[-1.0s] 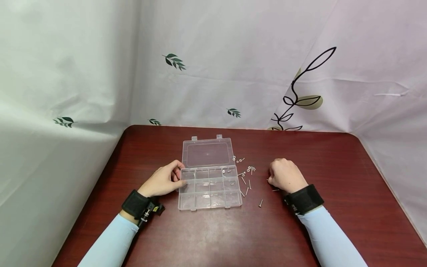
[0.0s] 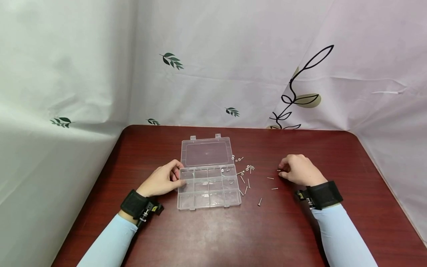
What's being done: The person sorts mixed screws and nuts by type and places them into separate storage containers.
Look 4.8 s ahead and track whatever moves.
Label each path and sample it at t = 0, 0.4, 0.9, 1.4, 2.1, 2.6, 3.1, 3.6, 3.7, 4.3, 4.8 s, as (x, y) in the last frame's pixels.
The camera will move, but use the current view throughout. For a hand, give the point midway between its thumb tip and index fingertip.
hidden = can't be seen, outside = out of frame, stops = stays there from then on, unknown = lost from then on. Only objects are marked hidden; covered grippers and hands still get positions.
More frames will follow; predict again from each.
small silver screw: (279, 170) (279, 172) (273, 170) (236, 170) hidden hidden hidden hidden hidden hidden hidden
small silver screw: (253, 167) (253, 167) (253, 167) (253, 167) (253, 167) (253, 167) (253, 167) (253, 167) (254, 169) (266, 171) (268, 174)
right hand: (283, 172) (284, 174) (279, 173) (241, 172) (210, 181) (238, 171) (255, 169) (256, 170) (258, 170) (268, 173) (272, 177)

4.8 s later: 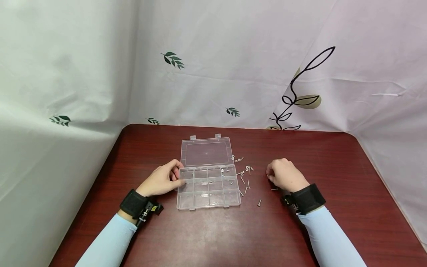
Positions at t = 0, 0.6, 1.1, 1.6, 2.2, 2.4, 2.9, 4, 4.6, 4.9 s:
small silver screw: (268, 175) (266, 178) (238, 174) (214, 186) hidden hidden hidden hidden hidden hidden
small silver screw: (252, 168) (252, 168) hidden hidden hidden hidden (252, 169) (254, 175) (225, 173) (214, 181)
right hand: (272, 178) (272, 179) (244, 175) (207, 179) (231, 175) (239, 174) (253, 171) (263, 176) (230, 175) (213, 180)

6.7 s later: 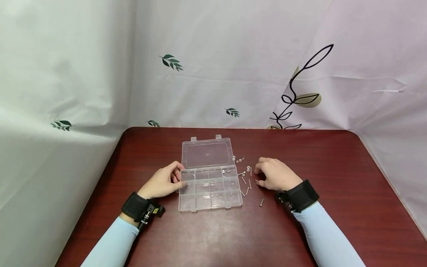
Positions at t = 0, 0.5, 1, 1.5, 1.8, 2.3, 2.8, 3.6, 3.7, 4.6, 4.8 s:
small silver screw: (256, 180) (256, 178) (254, 177) (234, 178) (220, 179) (218, 180) (217, 187) hidden hidden hidden hidden
right hand: (259, 180) (261, 180) (262, 180) (238, 180) (224, 181) (221, 182) (211, 185) (232, 164) (235, 162) (249, 162) (251, 163)

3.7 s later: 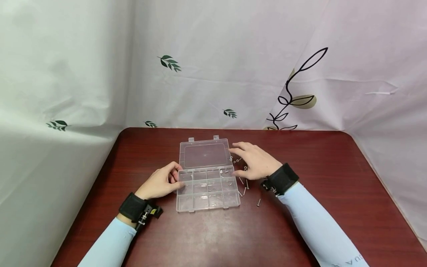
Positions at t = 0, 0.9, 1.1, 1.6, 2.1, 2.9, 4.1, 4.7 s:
small silver screw: hidden (241, 159) (242, 162) (237, 164) (221, 174) hidden hidden hidden
thick silver bolt: (258, 202) (258, 202) (258, 202) (258, 202) hidden hidden (258, 204) (234, 176)
right hand: (233, 162) (246, 162) (248, 163) (242, 164) (225, 176) (235, 181) (264, 209) (238, 180)

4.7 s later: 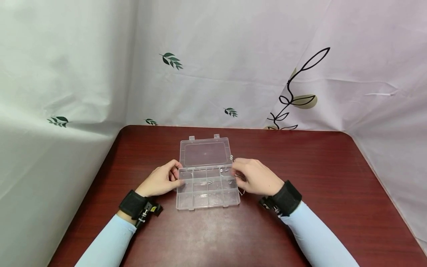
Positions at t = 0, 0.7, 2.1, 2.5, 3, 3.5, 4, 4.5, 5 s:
thick silver bolt: (234, 174) (211, 177) stops
long silver screw: hidden hidden (240, 173) (247, 179) (249, 179) (243, 171) (218, 164) (213, 171) (213, 171)
right hand: (239, 179) (213, 170) (245, 182) (253, 184) (253, 181) (247, 173) (221, 166) (217, 169) (251, 180)

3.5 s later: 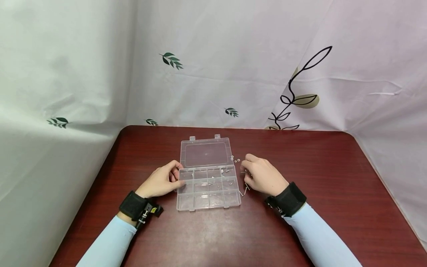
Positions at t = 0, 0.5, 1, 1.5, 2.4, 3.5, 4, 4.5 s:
long silver screw: (244, 172) (219, 165) (213, 171) stops
thin silver screw: hidden hidden hidden hidden (274, 189) (276, 190) (245, 178) (206, 177)
right hand: (248, 174) (222, 167) (217, 170) (251, 181) (276, 193) (283, 195) (250, 180) (210, 179)

